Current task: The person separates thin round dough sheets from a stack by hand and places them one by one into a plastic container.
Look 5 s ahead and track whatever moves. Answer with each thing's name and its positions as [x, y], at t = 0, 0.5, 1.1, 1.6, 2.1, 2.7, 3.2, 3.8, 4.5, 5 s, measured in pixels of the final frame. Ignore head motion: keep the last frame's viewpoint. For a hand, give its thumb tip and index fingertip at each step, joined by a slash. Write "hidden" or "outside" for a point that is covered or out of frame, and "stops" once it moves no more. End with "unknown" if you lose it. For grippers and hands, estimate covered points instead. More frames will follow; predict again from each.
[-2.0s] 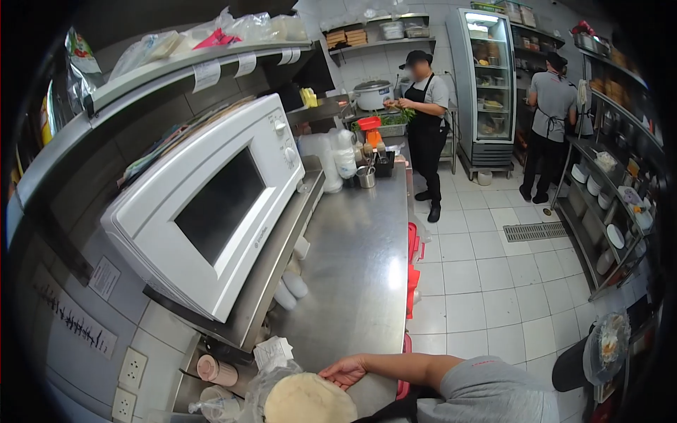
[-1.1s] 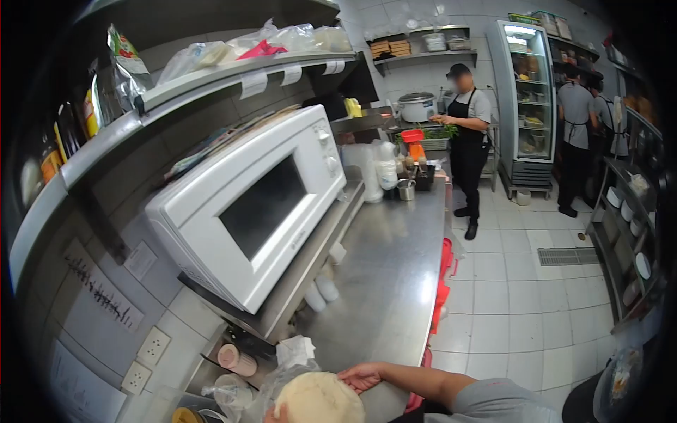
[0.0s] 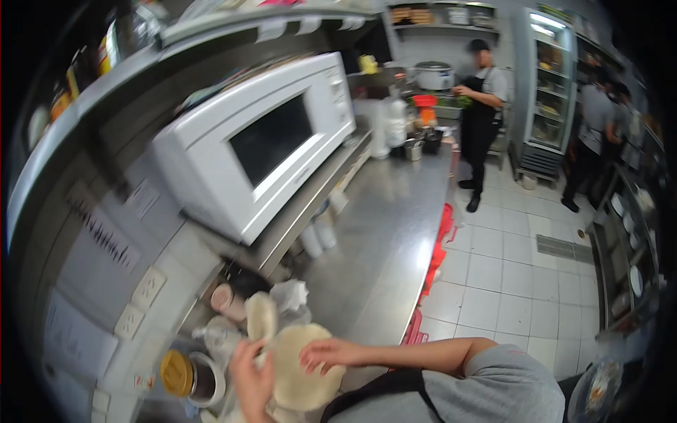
thin round dough sheet: [261, 318] outside stops
stack of dough sheets with green leaf strip: hidden [299, 360] [299, 360] [299, 360] [299, 360] [297, 359] [298, 358] [300, 357] [299, 357] [311, 346]
left hand: [271, 356]/[265, 344] [340, 361]/[338, 355] [347, 361]/[334, 350] [345, 354]/[339, 355] [343, 352]/[338, 353] [330, 356]/[325, 361] [338, 353]/[334, 354] [316, 354]/[315, 362] [312, 344]/[311, 345] [291, 358]/[288, 360]
right hand: [310, 356]/[301, 361] [345, 341]/[338, 347] [349, 352]/[341, 348] [348, 356]/[340, 350] [347, 353]/[344, 352] [346, 352]/[347, 354] [337, 346]/[338, 348] [338, 346]/[342, 350] [328, 336]/[332, 335] [333, 333]/[333, 333]

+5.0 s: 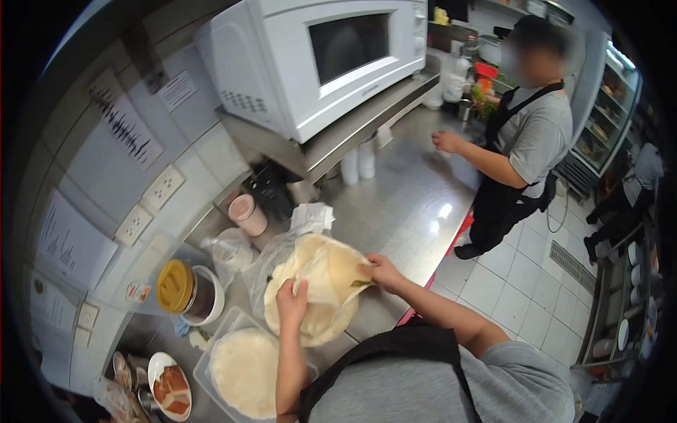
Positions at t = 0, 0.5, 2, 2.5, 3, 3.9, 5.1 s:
thin round dough sheet: [316, 288] [321, 299] [301, 281] [282, 287] [234, 321] [249, 368] [249, 368]
stack of dough sheets with green leaf strip: [330, 277] [329, 309] [350, 256] [356, 265] [353, 275] [358, 273] [365, 266]
left hand: [306, 286]/[301, 288] [313, 264]/[310, 261] [259, 276]/[266, 287] [243, 289]/[251, 298] [189, 311]/[198, 311] [331, 281]/[333, 275] [353, 269]/[357, 267]
right hand: [356, 268]/[355, 268] [341, 280]/[332, 261] [378, 261]/[372, 247] [384, 266]/[382, 254] [388, 270]/[384, 257] [394, 255]/[392, 257] [368, 268]/[363, 262]

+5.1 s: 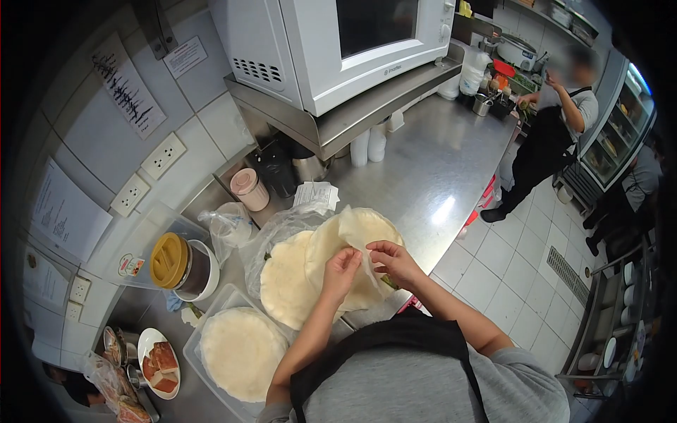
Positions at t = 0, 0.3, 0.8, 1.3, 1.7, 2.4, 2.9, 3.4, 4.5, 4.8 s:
thin round dough sheet: [350, 249] [335, 231] [343, 260] [340, 259] [340, 259] [352, 257] [351, 258] [344, 262] [349, 259] [350, 259]
left hand: [357, 254]/[360, 252] [288, 222]/[304, 209] [322, 261]/[317, 249] [368, 279]/[364, 264] [357, 266]/[356, 267] [358, 262]/[349, 273] [350, 266]/[340, 278] [331, 273]/[327, 274] [363, 254]/[360, 255] [361, 254]/[359, 258]
right hand: [372, 254]/[367, 247] [386, 239]/[374, 243] [379, 268]/[376, 267] [370, 270]/[368, 262] [367, 270]/[369, 259] [371, 267]/[374, 258] [370, 273]/[363, 267] [340, 258]/[339, 258] [369, 258]/[375, 261] [370, 249]/[375, 250]

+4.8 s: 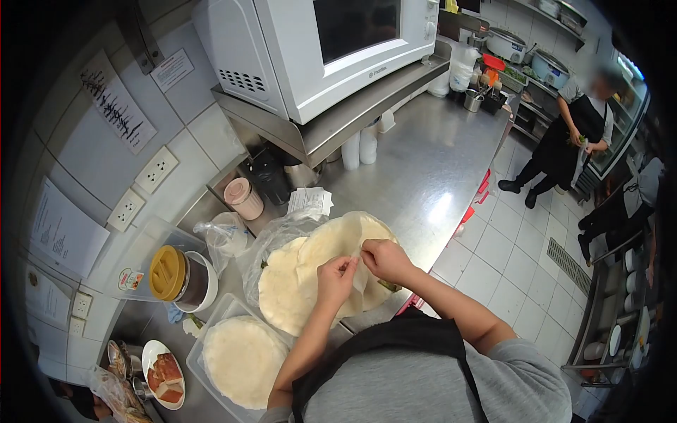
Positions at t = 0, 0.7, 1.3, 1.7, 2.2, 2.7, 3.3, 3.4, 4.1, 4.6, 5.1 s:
thin round dough sheet: [345, 264] [345, 266] [344, 264] [344, 263] [343, 262] [342, 266] [337, 242] [336, 243] [339, 267] [348, 262] [346, 258]
left hand: [356, 259]/[354, 263] [350, 252]/[351, 254] [344, 249]/[345, 253] [345, 248]/[346, 253] [335, 250]/[337, 252] [342, 244]/[345, 248] [300, 244]/[307, 252] [297, 247]/[302, 257] [323, 258]/[299, 235] [347, 230]/[338, 228] [318, 239]/[311, 251]
right hand: [365, 253]/[370, 254] [364, 256]/[357, 254] [369, 258]/[357, 253] [358, 257]/[351, 253] [364, 258]/[357, 256] [345, 240]/[353, 245] [385, 210]/[388, 222] [388, 211]/[390, 223] [383, 258]/[388, 249] [351, 234]/[356, 227] [360, 219]/[369, 227]

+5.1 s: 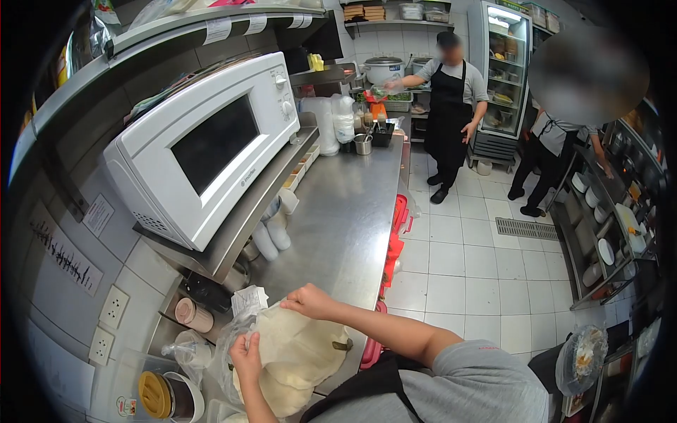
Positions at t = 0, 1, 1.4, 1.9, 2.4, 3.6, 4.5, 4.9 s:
thin round dough sheet: [286, 341] [277, 343] [274, 347] [251, 354] [247, 358] [261, 336] [283, 358] [271, 364]
thin round dough sheet: hidden hidden hidden [303, 319] [306, 308] [343, 294] [297, 335] [299, 337]
left hand: [257, 333]/[256, 344] [270, 340]/[272, 339] [262, 337]/[263, 341] [234, 348]/[238, 349] [222, 363]/[227, 366] [225, 336]/[233, 325] [247, 358]/[263, 353] [264, 369]/[249, 349]
right hand: [282, 306]/[294, 308] [276, 335]/[280, 325] [279, 326]/[294, 320] [301, 292]/[303, 296] [318, 275]/[320, 279] [344, 263]/[333, 259] [307, 344]/[289, 318] [318, 313]/[311, 297]

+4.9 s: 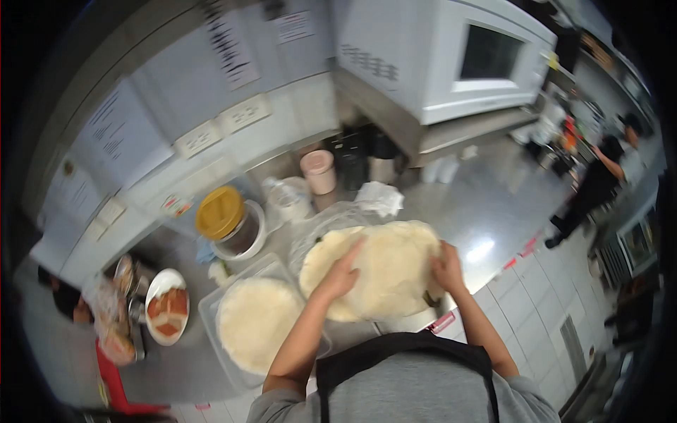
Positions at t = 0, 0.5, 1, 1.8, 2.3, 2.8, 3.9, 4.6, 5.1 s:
thin round dough sheet: [381, 270] [264, 282] [259, 326] [264, 326] [288, 296] hidden hidden hidden hidden
left hand: [359, 267]/[364, 240] [255, 294]/[247, 261] [238, 349]/[223, 330] [280, 296]/[266, 282] [404, 323]/[409, 284] [404, 321]/[409, 289] stops
right hand: [436, 258]/[443, 240] [444, 265]/[442, 260] [444, 264]/[442, 263] [446, 266]/[442, 264] [423, 298]/[426, 286] [424, 305]/[428, 299] stops

